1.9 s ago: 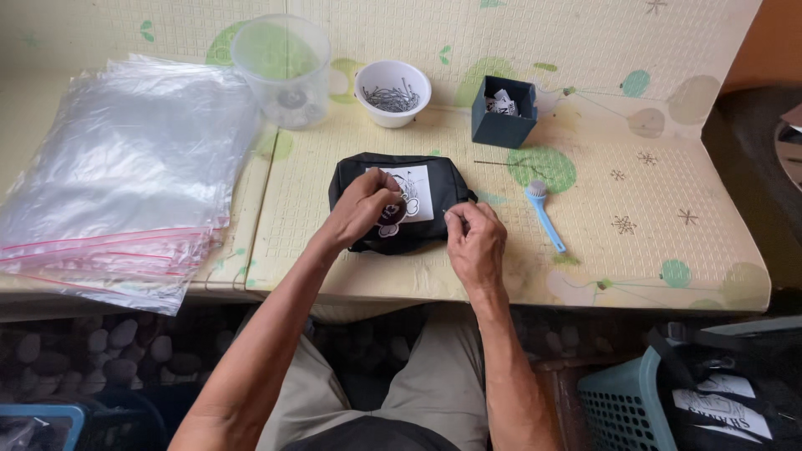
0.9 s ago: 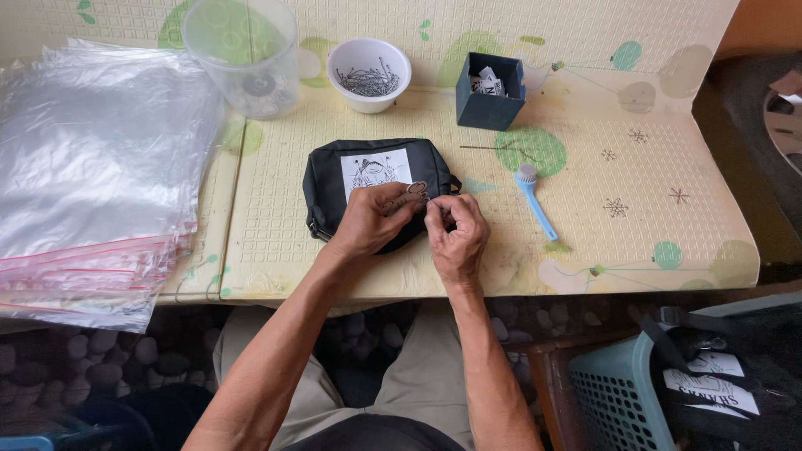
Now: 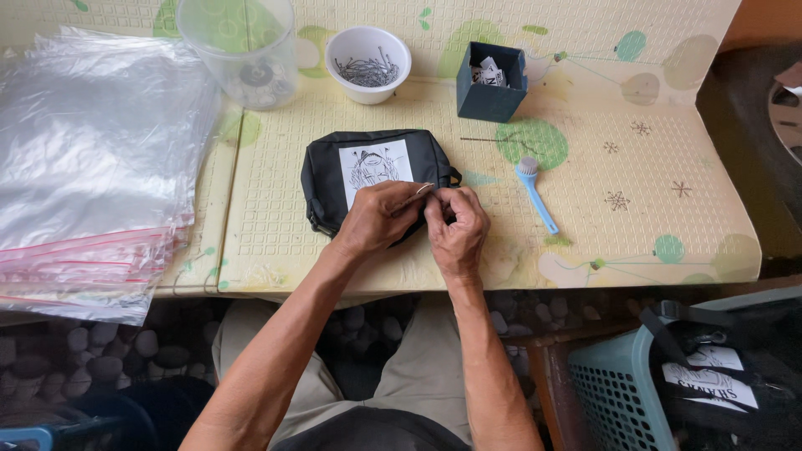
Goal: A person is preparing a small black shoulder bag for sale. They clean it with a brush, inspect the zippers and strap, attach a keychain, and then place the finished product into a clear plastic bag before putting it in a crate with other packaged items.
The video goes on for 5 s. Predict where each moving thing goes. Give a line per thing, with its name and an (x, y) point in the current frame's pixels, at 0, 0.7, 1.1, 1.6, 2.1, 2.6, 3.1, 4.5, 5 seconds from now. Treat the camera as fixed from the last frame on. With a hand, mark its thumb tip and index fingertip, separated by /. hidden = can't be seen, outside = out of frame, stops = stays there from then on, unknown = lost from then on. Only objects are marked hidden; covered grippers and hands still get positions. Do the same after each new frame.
skull and crossbones keychain: (412, 197) (416, 199) (416, 203) (418, 203) (420, 213) (421, 215) (421, 221) stops
left hand: (421, 203)/(432, 190) (419, 196)/(437, 197) (422, 200)/(429, 192) (422, 192)/(423, 191) (424, 207)/(417, 200) (427, 208)/(423, 201) (435, 214)/(437, 206) (428, 210)/(432, 208) (425, 213)/(431, 212)
right hand: (432, 194)/(432, 201) (437, 196)/(434, 196) (436, 197)/(432, 198) (433, 198)/(430, 198) (445, 199)/(447, 191) (437, 204)/(428, 205) (437, 205)/(439, 202) (435, 209)/(434, 205) (446, 202)/(458, 197)

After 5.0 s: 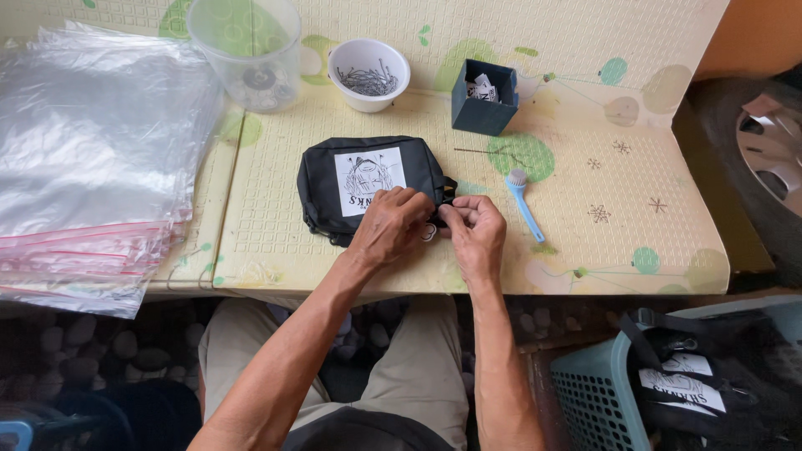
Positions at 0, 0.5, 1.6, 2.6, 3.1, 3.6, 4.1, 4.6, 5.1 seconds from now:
skull and crossbones keychain: (422, 227) (421, 224) (418, 228) (416, 226) (414, 228) (419, 225) (414, 219) (406, 207) (400, 203)
left hand: (421, 217)/(427, 216) (423, 217)/(425, 214) (423, 213)/(424, 200) (424, 212)/(418, 199) (420, 212)/(418, 200) (432, 224)/(426, 201) (421, 239)/(413, 189) (398, 211)/(397, 195) (398, 211)/(396, 194)
right hand: (441, 208)/(452, 203) (447, 205)/(448, 203) (438, 215)/(454, 208) (436, 213)/(446, 209) (429, 216)/(442, 214) (446, 216)/(457, 212) (446, 218)/(456, 208) (441, 219)/(452, 203) (439, 201)/(445, 184)

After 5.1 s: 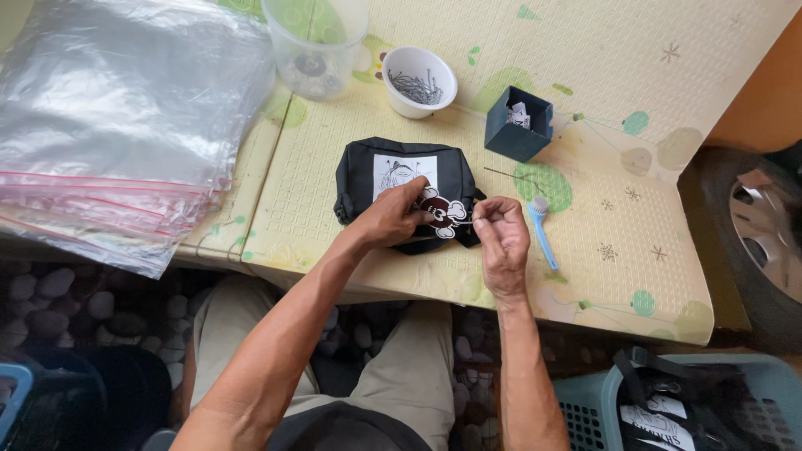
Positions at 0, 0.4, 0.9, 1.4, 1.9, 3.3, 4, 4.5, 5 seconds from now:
small black shoulder bag with white patch: (406, 192) (406, 192) (406, 192) (406, 192) (406, 192) (405, 196) (446, 221) (480, 245) (495, 257)
skull and crossbones keychain: (436, 212) (435, 212) (432, 214) (428, 220) (434, 225) (430, 229) (473, 259) (499, 286) (501, 307)
clear plastic zip bag with red seal: (140, 98) (140, 98) (140, 98) (140, 98) (140, 98) (109, 97) (296, 187) (335, 184) (345, 191)
left hand: (430, 219)/(430, 203) (429, 218)/(430, 201) (426, 224)/(444, 193) (421, 225)/(442, 203) (418, 198)/(418, 180) (151, 130)/(148, 129) (301, 142)/(291, 147) (401, 242)/(375, 213) (379, 222)/(387, 202)
right hand: (478, 217)/(486, 202) (475, 201)/(483, 190) (458, 205)/(465, 193) (453, 215)/(460, 205) (468, 203)/(469, 203) (452, 215)/(478, 200) (488, 247)/(526, 231) (509, 277)/(551, 266) (512, 297)/(571, 272)

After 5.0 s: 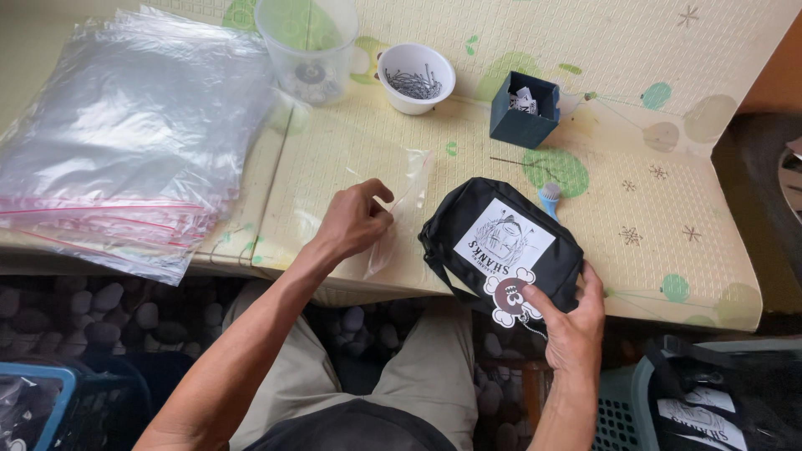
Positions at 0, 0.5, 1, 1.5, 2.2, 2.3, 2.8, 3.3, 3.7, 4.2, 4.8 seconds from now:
small black shoulder bag with white patch: (504, 246) (525, 229) (480, 235) (419, 214) (320, 185) (327, 189) (366, 202) (359, 191) (367, 194) (363, 196) (355, 182)
skull and crossbones keychain: (511, 297) (548, 286) (496, 279) (441, 249) (336, 222) (346, 229) (381, 241) (371, 229) (385, 232) (378, 233) (370, 222)
clear plastic zip bag with red seal: (348, 190) (359, 197) (348, 200) (352, 200) (321, 192) (330, 193) (366, 206) (378, 213) (381, 211) (370, 210) (363, 199)
left hand: (383, 218)/(391, 198) (418, 252)/(404, 214) (383, 240)/(410, 202) (394, 242)/(416, 204) (418, 249)/(429, 212) (431, 253)/(442, 216) (462, 294)/(489, 222) (303, 139)/(285, 137) (314, 151)/(297, 147) (312, 152)/(296, 145) (301, 149)/(282, 126)
right hand: (521, 285)/(585, 256) (566, 277)/(591, 245) (497, 264)/(551, 214) (451, 226)/(496, 203) (432, 194)/(411, 207) (450, 206)/(434, 216) (503, 216)/(459, 215) (507, 182)/(518, 187) (495, 181)/(518, 170) (442, 236)/(453, 208) (452, 233)/(473, 198)

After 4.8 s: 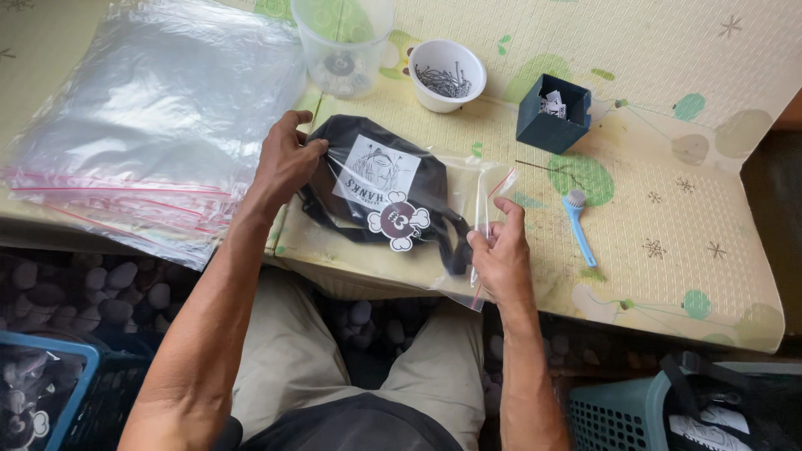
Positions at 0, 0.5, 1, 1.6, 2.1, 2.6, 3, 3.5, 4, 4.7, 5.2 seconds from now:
skull and crossbones keychain: (399, 220) (396, 217) (440, 213) stops
clear plastic zip bag with red seal: (399, 198) (387, 200) (386, 195) (383, 195) (382, 196) (383, 195) (384, 195) (385, 196) (387, 195) stops
left hand: (328, 142)/(310, 117) (468, 258)/(480, 233) (479, 289)/(489, 262) (480, 217)/(476, 206) (504, 172)/(511, 154) (509, 170)/(518, 155) (509, 165)/(517, 157) (508, 167)/(513, 154) (512, 163)/(516, 152) (517, 167)/(520, 156) (514, 162)/(518, 147)
right hand: (475, 235)/(499, 202) (483, 237)/(519, 215) (515, 173)/(525, 167) (511, 170)/(525, 165) (513, 182)/(525, 170) (511, 180)/(524, 172) (510, 179)/(524, 173) (506, 177)/(520, 175) (506, 183)/(521, 180) (510, 175)/(505, 177) (503, 194)/(495, 201)

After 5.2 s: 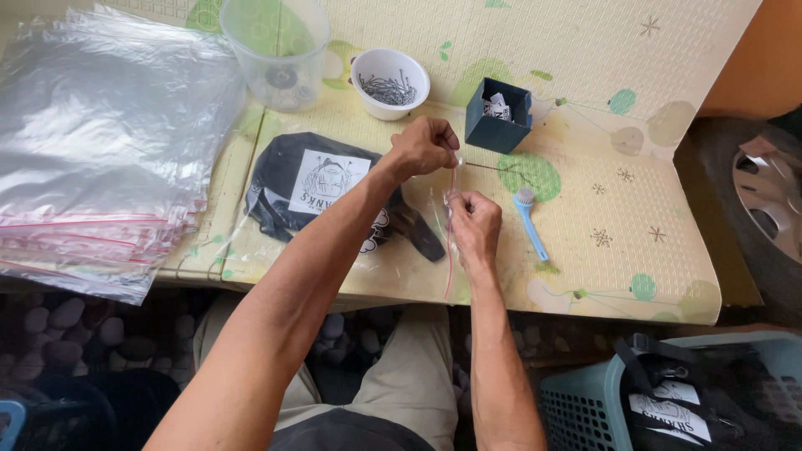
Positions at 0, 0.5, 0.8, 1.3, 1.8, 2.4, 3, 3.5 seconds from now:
small black shoulder bag with white patch: (325, 188) (325, 188) (325, 188) (325, 188) (325, 188) (325, 188) (334, 196) (343, 200)
skull and crossbones keychain: (373, 231) (373, 231) (373, 231) (373, 231) (373, 231) (373, 231) (369, 241) (381, 245)
clear plastic zip bag with red seal: (343, 204) (346, 205) (348, 206) (349, 207) (348, 209) (350, 209) (356, 209) (360, 218)
left hand: (459, 167)/(462, 151) (454, 162)/(461, 149) (455, 162)/(461, 148) (455, 174)/(461, 164) (450, 175)/(458, 172) (450, 171)/(457, 172) (307, 165)/(273, 145) (303, 202)/(258, 177)
right hand: (451, 198)/(445, 205) (455, 238)/(450, 244) (449, 273)/(445, 278) (451, 297)/(444, 302) (459, 294)/(448, 310) (459, 294)/(443, 300) (465, 229)/(479, 225) (429, 228)/(447, 213)

